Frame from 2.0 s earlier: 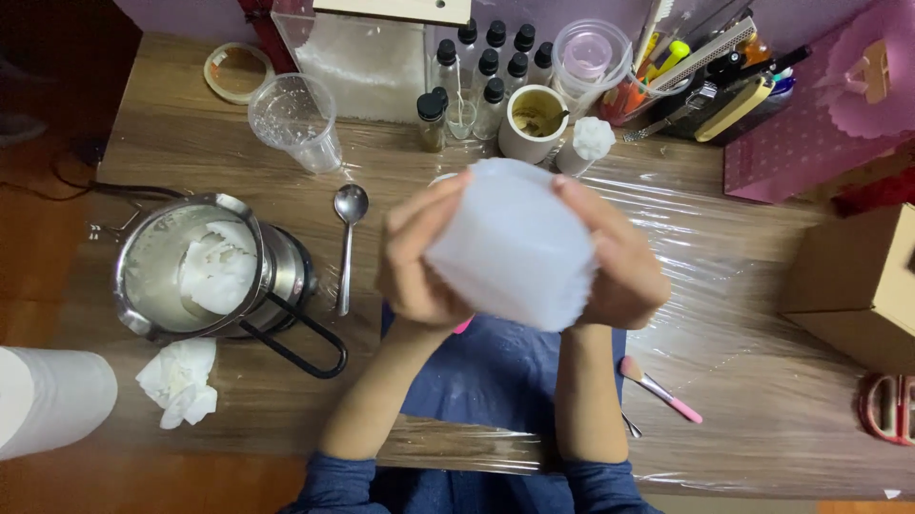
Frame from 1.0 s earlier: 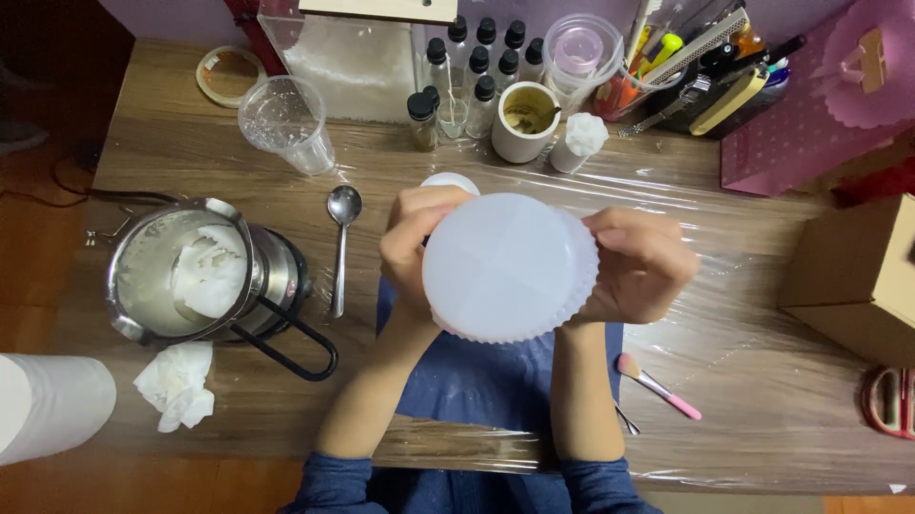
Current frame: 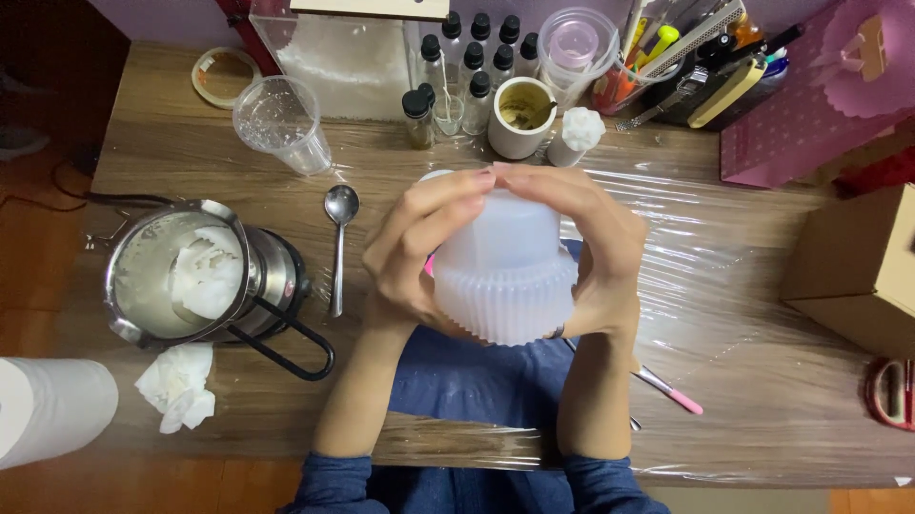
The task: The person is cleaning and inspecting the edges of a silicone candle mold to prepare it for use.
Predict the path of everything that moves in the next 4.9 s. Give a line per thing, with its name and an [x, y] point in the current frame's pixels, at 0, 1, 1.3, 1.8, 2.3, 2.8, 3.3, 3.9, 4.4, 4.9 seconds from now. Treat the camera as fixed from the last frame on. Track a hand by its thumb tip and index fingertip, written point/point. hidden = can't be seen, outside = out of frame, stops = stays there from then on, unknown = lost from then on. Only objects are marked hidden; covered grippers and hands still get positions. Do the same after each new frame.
translucent silicone candle mold: [503, 268] [493, 278] [483, 266] [493, 247] [461, 209] [460, 195] [493, 224] [498, 167] [513, 158] [543, 142]
left hand: [510, 278]/[484, 200] [498, 267]/[506, 215] [506, 255]/[490, 199] [475, 291]/[486, 237] [423, 200]/[424, 197] [409, 227]/[379, 172] [421, 222]/[448, 174] [424, 149]/[466, 110] [478, 154]/[484, 122] [454, 158]/[487, 154]
right hand: [490, 280]/[507, 181] [467, 262]/[487, 188] [478, 322]/[494, 230] [524, 278]/[553, 201] [494, 244]/[521, 137] [520, 227]/[543, 148] [588, 213]/[535, 217] [557, 178]/[538, 114] [572, 187]/[562, 119] [610, 170]/[587, 124]

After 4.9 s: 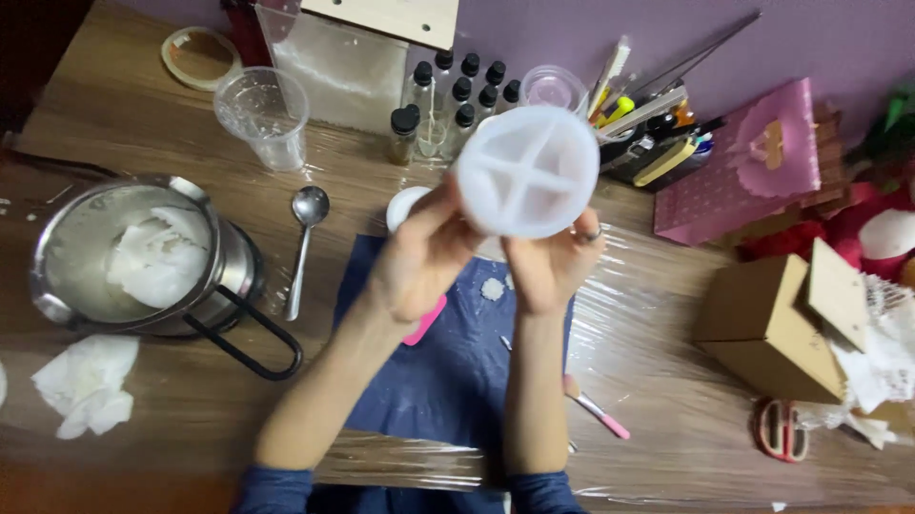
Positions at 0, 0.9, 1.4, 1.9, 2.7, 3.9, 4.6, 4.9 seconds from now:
translucent silicone candle mold: [528, 171] [506, 162] [437, 172] [464, 200] [482, 211] [632, 193] [592, 194] [521, 199]
left hand: [450, 171]/[480, 173] [392, 137]/[452, 108] [359, 127]/[426, 100] [401, 157]/[473, 134] [428, 213]/[478, 132] [425, 201]/[414, 158] [482, 191]/[475, 131] [519, 241]/[482, 171]
right hand: [579, 204]/[563, 163] [508, 220]/[521, 212] [430, 237]/[442, 236] [535, 231]/[556, 230] [463, 254]/[513, 181] [612, 226]/[666, 185] [567, 240]/[626, 179] [512, 233]/[563, 189]

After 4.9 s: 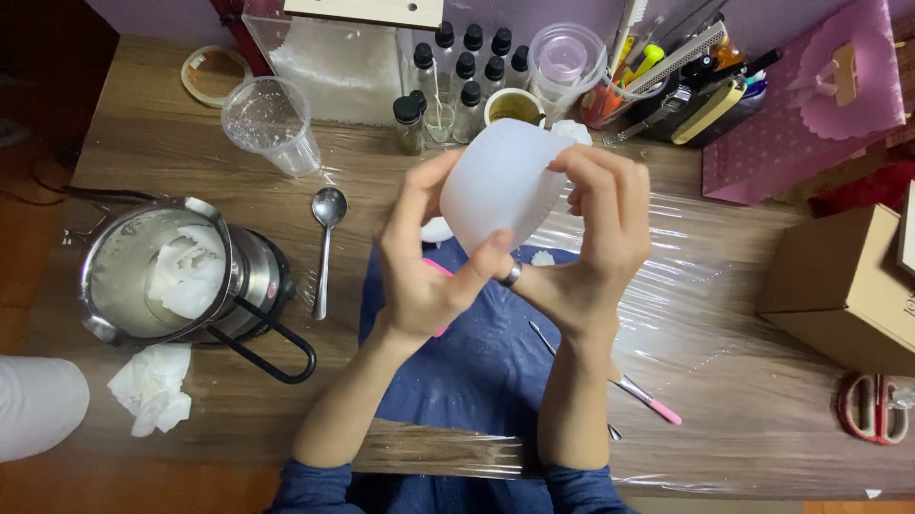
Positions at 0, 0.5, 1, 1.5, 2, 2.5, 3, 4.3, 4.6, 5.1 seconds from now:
translucent silicone candle mold: [503, 186] [522, 196] [484, 194] [475, 204] [469, 221] [463, 201] [410, 350] [360, 398] [392, 379] [379, 363]
steel melting pot with black handle: [157, 271] [157, 271] [157, 271] [157, 271] [157, 271] [157, 271] [157, 271] [196, 267] [196, 261] [186, 259]
left hand: [506, 232]/[461, 159] [460, 208]/[463, 191] [404, 152]/[482, 111] [426, 168]/[466, 151] [437, 165]/[473, 186] [404, 171]/[460, 152] [391, 312]/[446, 294] [326, 390]/[335, 350] [386, 375]/[372, 332] [366, 352]/[346, 313]
right hand: [493, 225]/[550, 168] [494, 223]/[550, 182] [461, 239]/[516, 161] [450, 236]/[507, 185] [453, 232]/[489, 209] [450, 252]/[500, 173] [399, 377]/[413, 324] [236, 343]/[247, 330] [242, 332]/[251, 323] [246, 333]/[249, 323]

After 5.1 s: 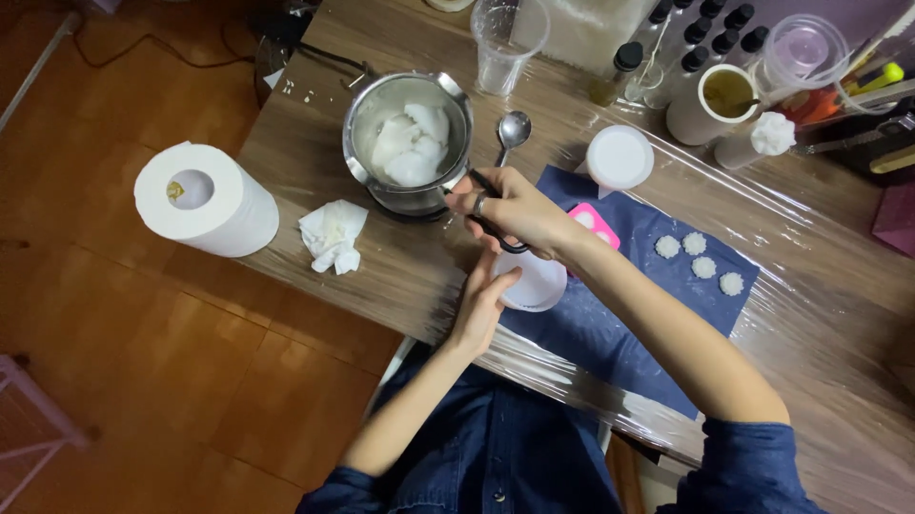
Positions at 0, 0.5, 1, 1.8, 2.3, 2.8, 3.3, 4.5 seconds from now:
translucent silicone candle mold: [529, 278] [525, 274] [509, 275] stops
white wax chunk: hidden hidden hidden hidden hidden hidden [408, 110] [400, 93]
left hand: [525, 264]/[503, 229] [523, 264]/[503, 232] [501, 277]/[497, 247] [498, 277]/[495, 256] [415, 230]/[418, 213] [404, 126]/[391, 110] [395, 107]/[392, 114] [374, 93]/[369, 109]
right hand: [456, 208]/[455, 202] [455, 201]/[455, 200] [463, 102]/[469, 103] [437, 93]/[438, 114] [430, 99]/[422, 93] [413, 107]/[398, 97] [391, 112]/[399, 93] [425, 72]/[428, 81]

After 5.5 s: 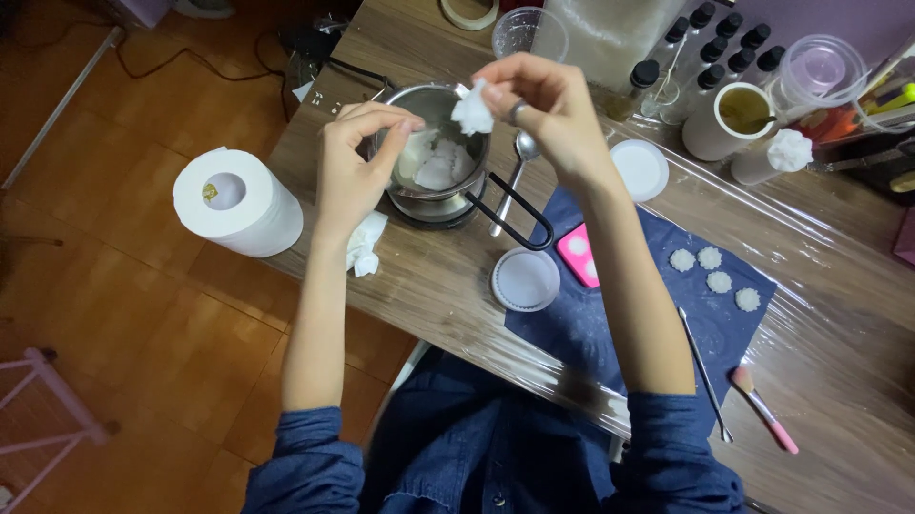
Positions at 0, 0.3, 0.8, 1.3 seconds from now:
white wax chunk: [472, 110] [519, 103] [561, 126] [607, 165]
left hand: [408, 122]/[424, 131] [420, 122]/[413, 135] [432, 134]/[400, 140] [425, 142]/[408, 156]
right hand: [481, 91]/[473, 87] [533, 86]/[525, 80] [575, 105]/[568, 98] [626, 146]/[625, 132]

